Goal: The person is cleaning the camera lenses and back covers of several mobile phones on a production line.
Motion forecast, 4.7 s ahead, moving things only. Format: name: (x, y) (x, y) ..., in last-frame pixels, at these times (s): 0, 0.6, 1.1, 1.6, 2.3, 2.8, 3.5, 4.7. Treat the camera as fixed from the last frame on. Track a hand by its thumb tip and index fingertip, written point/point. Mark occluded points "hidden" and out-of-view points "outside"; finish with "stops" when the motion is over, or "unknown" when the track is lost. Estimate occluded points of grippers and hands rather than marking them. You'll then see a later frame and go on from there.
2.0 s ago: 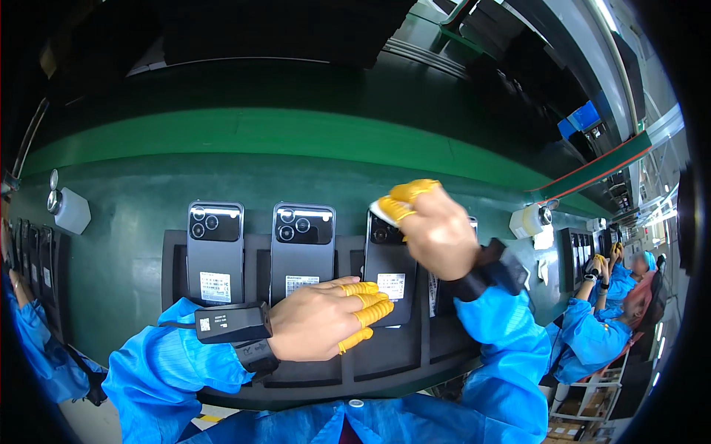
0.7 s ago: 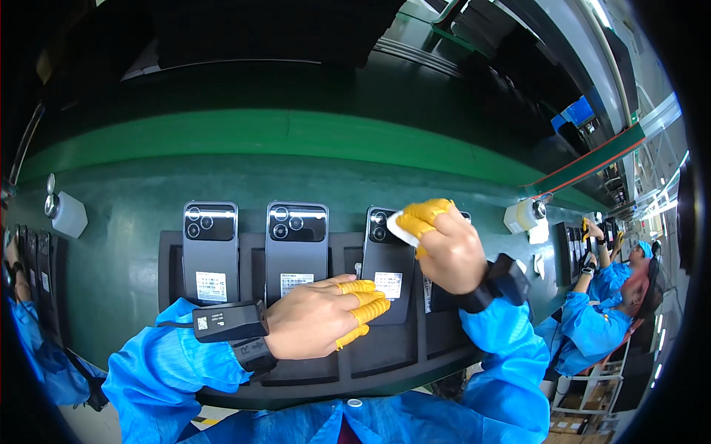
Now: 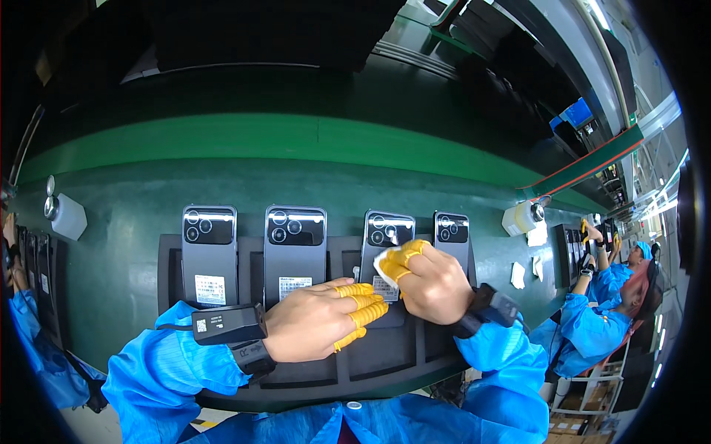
white cleaning wipe: (383, 268) (395, 219) (388, 219) (378, 219) (413, 259) (431, 247) (381, 254) (385, 241)
right hand: (406, 278)/(392, 264) (417, 229)/(409, 216) (411, 234)/(405, 225) (405, 231)/(393, 220) (429, 270)/(420, 255) (446, 263)/(439, 252) (405, 272)/(392, 258) (409, 248)/(393, 236)

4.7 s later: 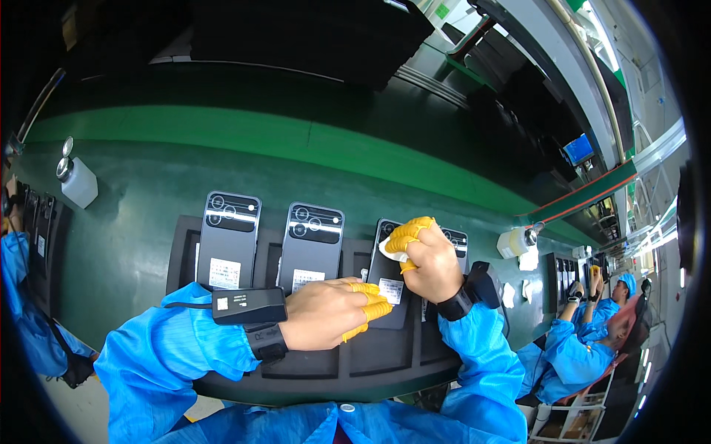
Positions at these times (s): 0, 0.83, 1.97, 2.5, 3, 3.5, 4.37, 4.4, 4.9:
white cleaning wipe: (391, 249) (300, 217) (348, 235) (327, 250) (335, 253) (335, 258) (319, 235) (316, 235) (307, 212)
left hand: (360, 325)/(382, 307) (283, 338)/(316, 305) (287, 333)/(317, 301) (291, 331)/(318, 301) (275, 334)/(317, 303) (276, 334)/(314, 301) (285, 331)/(316, 303) stops
right hand: (412, 258)/(399, 245) (320, 234)/(311, 222) (376, 248)/(359, 232) (349, 265)/(334, 254) (354, 266)/(339, 253) (354, 268)/(336, 255) (341, 245)/(327, 233) (336, 244)/(323, 233) (332, 222)/(325, 214)

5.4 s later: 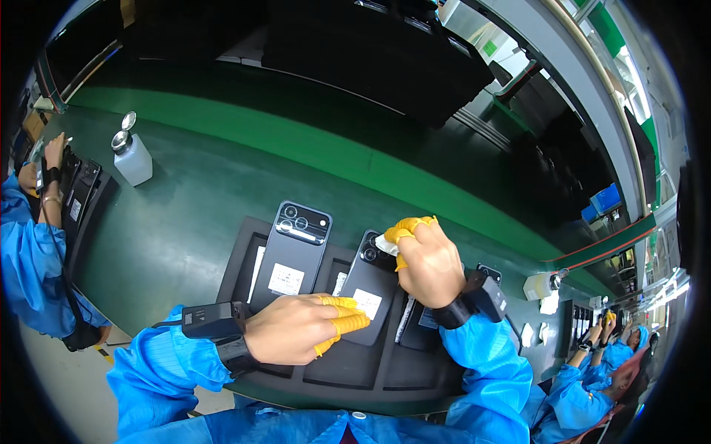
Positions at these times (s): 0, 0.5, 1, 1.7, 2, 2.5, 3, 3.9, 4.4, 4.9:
white cleaning wipe: (386, 244) (362, 238) (386, 248) (398, 248) (362, 257) (368, 249) (384, 278) (359, 280) (363, 261) (367, 253)
right hand: (408, 256)/(395, 239) (375, 252)/(374, 241) (407, 262)/(396, 246) (416, 262)/(403, 247) (381, 272)/(364, 255) (389, 257)/(377, 246) (407, 279)/(392, 267) (378, 292)/(374, 282) (382, 274)/(377, 261) (386, 264)/(372, 251)

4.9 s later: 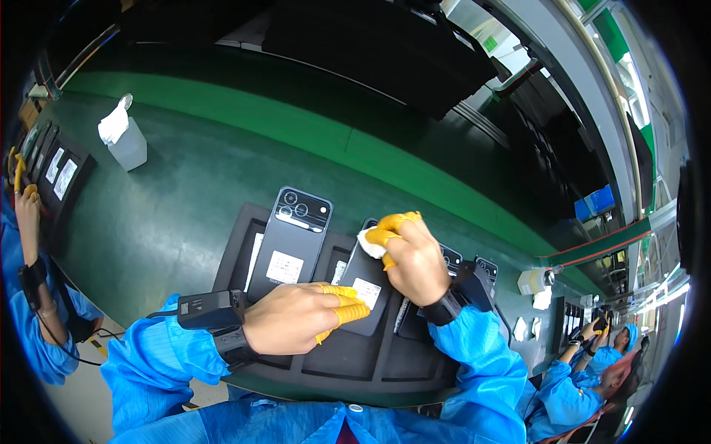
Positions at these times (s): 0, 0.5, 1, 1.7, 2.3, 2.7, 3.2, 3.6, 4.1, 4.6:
white cleaning wipe: (369, 242) (399, 231) (362, 234) (373, 249) (383, 239) (393, 246) (398, 257) (376, 247) (408, 240) (364, 245)
right hand: (387, 254)/(374, 240) (418, 238)/(405, 224) (380, 243)/(371, 232) (393, 261)/(380, 249) (401, 249)/(389, 239) (412, 255)/(398, 245) (418, 263)/(398, 252) (394, 260)/(385, 247) (418, 249)/(409, 235) (384, 257)/(373, 241)

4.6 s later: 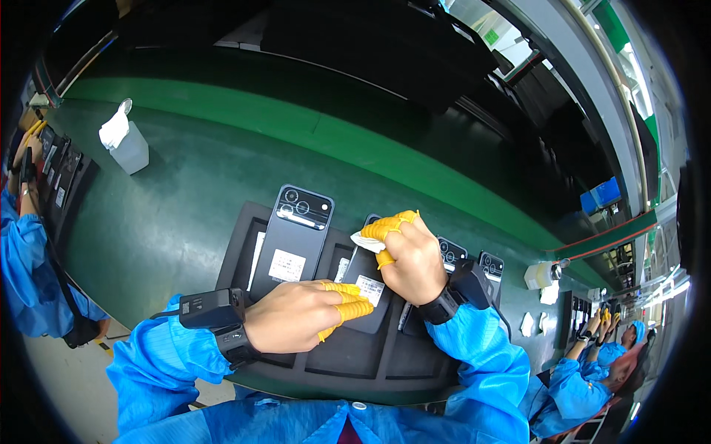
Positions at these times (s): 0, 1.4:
white cleaning wipe: (367, 241) (399, 271)
right hand: (387, 253)/(376, 237) (415, 279)/(408, 273)

